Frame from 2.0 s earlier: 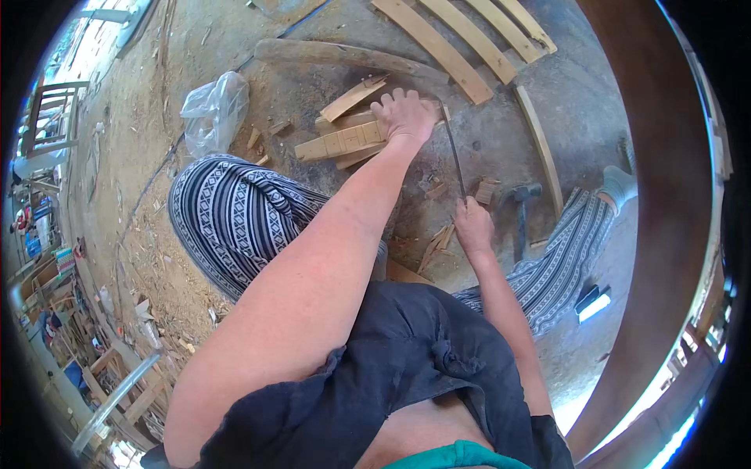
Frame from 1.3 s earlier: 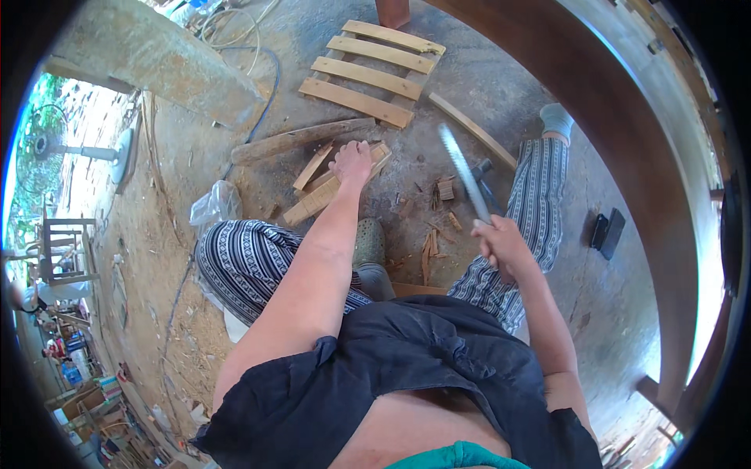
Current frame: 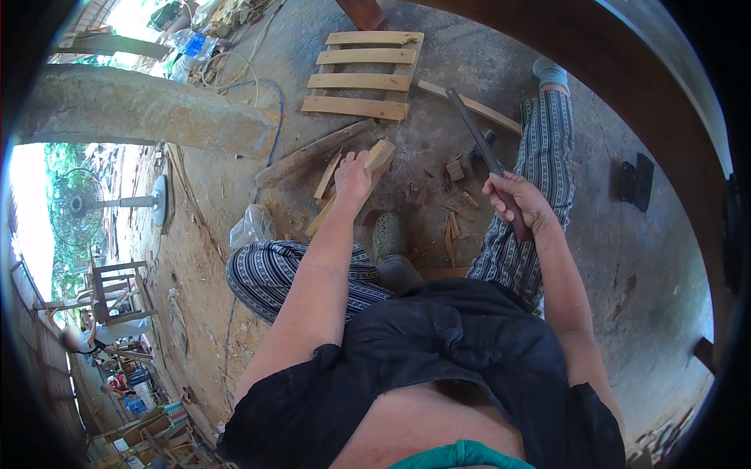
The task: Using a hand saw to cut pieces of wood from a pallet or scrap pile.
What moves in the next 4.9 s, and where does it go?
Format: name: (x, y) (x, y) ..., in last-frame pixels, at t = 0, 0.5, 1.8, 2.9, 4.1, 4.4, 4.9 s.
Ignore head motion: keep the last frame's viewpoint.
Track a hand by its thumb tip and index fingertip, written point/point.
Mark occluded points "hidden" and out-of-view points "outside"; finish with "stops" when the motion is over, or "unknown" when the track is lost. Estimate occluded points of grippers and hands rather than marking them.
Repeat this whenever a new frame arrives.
hand saw with dark red handle: (490, 159) (487, 160) (407, 146) (407, 156) (408, 157) stops
left hand: (366, 170)/(365, 156) (375, 157)/(368, 154) (373, 150)/(370, 158) stops
right hand: (494, 175)/(490, 191) (497, 169)/(489, 190) (422, 162)/(433, 167) (419, 170)/(427, 170) (422, 171)/(429, 173) stops

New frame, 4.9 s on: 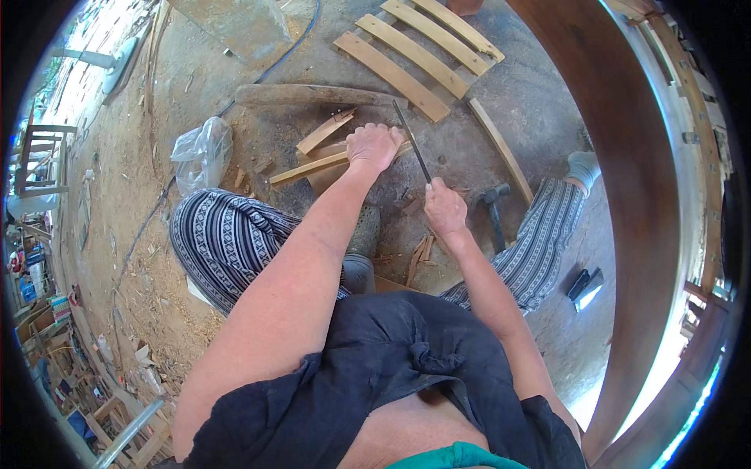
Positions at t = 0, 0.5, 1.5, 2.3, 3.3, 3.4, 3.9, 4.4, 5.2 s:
hand saw with dark red handle: (422, 165) (426, 177) (434, 183) (441, 165) (423, 159) (420, 155) (421, 155) (425, 158) (421, 152)
left hand: (394, 129)/(380, 136) (393, 129)/(379, 136) (398, 137)/(384, 135) (396, 148)/(389, 139) stops
right hand: (427, 188)/(434, 191) (432, 200)/(438, 204) (441, 206)/(446, 208) (444, 194)/(450, 200) (429, 179)/(435, 184) (428, 177)/(433, 182) (429, 178)/(435, 183) (434, 180)/(440, 185) (428, 174)/(435, 180)

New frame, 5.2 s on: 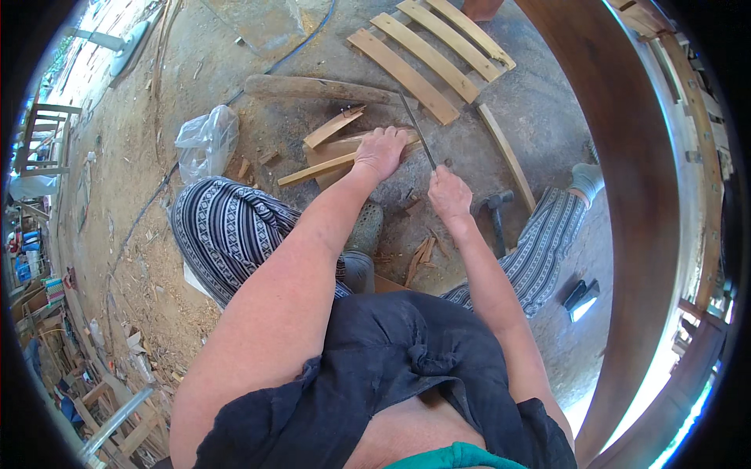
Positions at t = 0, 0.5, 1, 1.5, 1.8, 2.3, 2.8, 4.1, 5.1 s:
hand saw with dark red handle: (428, 154) (429, 159) (428, 156) (425, 153) (430, 163) (427, 158) (427, 158) (426, 159) (432, 170)

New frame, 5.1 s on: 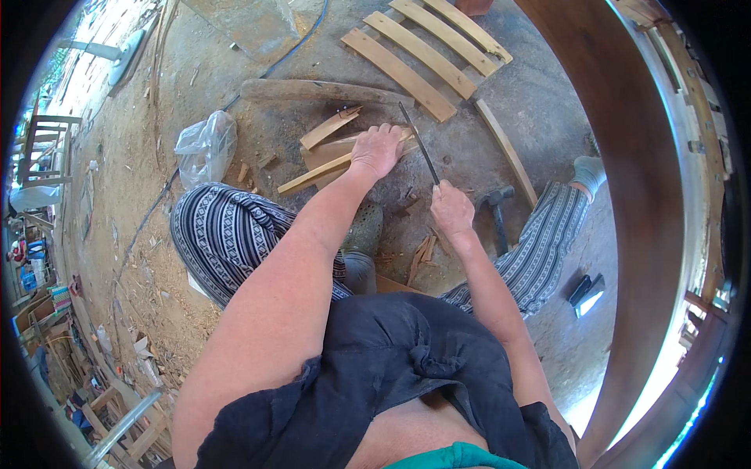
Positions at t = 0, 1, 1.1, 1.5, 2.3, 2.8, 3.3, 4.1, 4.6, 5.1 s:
hand saw with dark red handle: (431, 168) (426, 156) (427, 159) (427, 161) (425, 155) (435, 175) (431, 172) (425, 156) (430, 169) (443, 137)
right hand: (436, 185)/(442, 192) (431, 178)/(437, 183) (432, 180)/(438, 185) (434, 184)/(439, 190) (431, 177)/(435, 183) (439, 195)/(444, 201) (437, 192)/(441, 198) (431, 181)/(435, 187) (433, 190)/(438, 197) (440, 159)/(435, 170)

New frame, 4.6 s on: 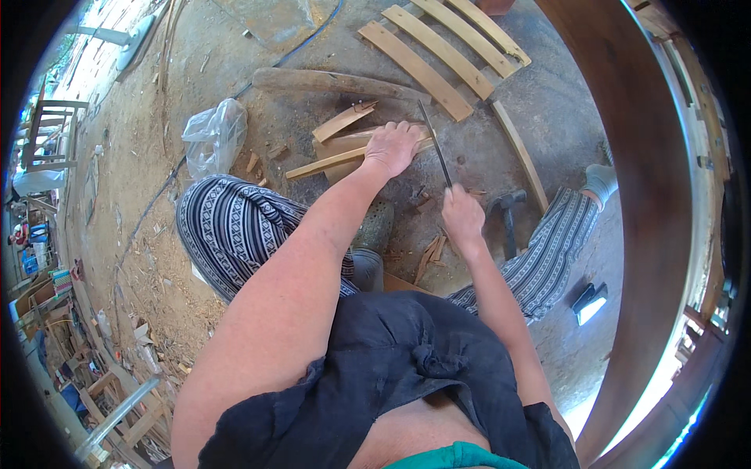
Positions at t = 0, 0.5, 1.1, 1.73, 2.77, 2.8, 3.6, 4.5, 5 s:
hand saw with dark red handle: (444, 168) (459, 137) (488, 203) (491, 201) (490, 204) (490, 205) (490, 205) (494, 198) (486, 188)
curved light wooden slat: (357, 154) (359, 155) (364, 162) (397, 198) (397, 198) (397, 198) (397, 198) (397, 198) (374, 175)
right hand: (446, 189)/(450, 196) (454, 159)/(449, 170) (483, 214)/(474, 220) (484, 210)/(474, 216) (485, 212)/(474, 219) (485, 212)/(474, 219) (485, 213)/(475, 220) (487, 208)/(477, 214) (480, 200)/(469, 208)

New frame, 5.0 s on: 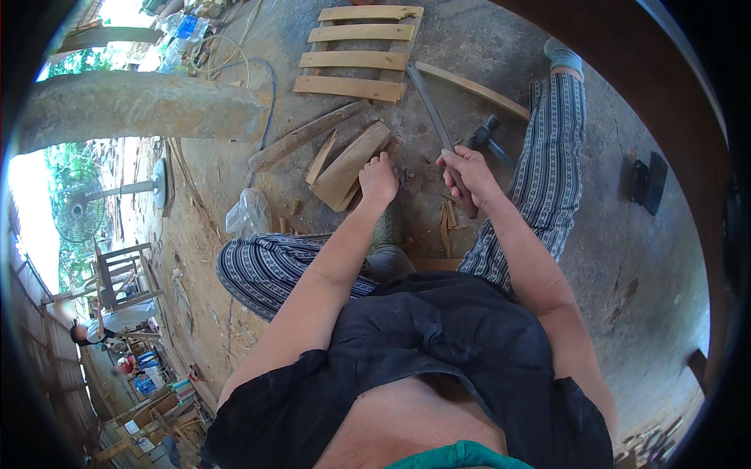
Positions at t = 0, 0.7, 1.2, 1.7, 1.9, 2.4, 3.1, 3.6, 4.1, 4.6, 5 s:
hand saw with dark red handle: (444, 137) (445, 140) (443, 142) (440, 148) (423, 146) (408, 138) (414, 145) (419, 149) (429, 155) stops
curved light wooden slat: (368, 185) (363, 162) (338, 174) (345, 178) stops
left hand: (394, 170)/(384, 159) (373, 142)/(374, 130) (369, 138)/(364, 130) (368, 133)/(365, 132) (368, 133)/(367, 135) (372, 133)/(372, 135) stops
right hand: (445, 151)/(442, 163) (447, 154)/(444, 166) (445, 158)/(443, 169) (445, 167)/(446, 180) (434, 166)/(445, 170) (422, 155)/(430, 154) (431, 163)/(438, 165) (430, 164)/(439, 166) (439, 170)/(447, 172) stops

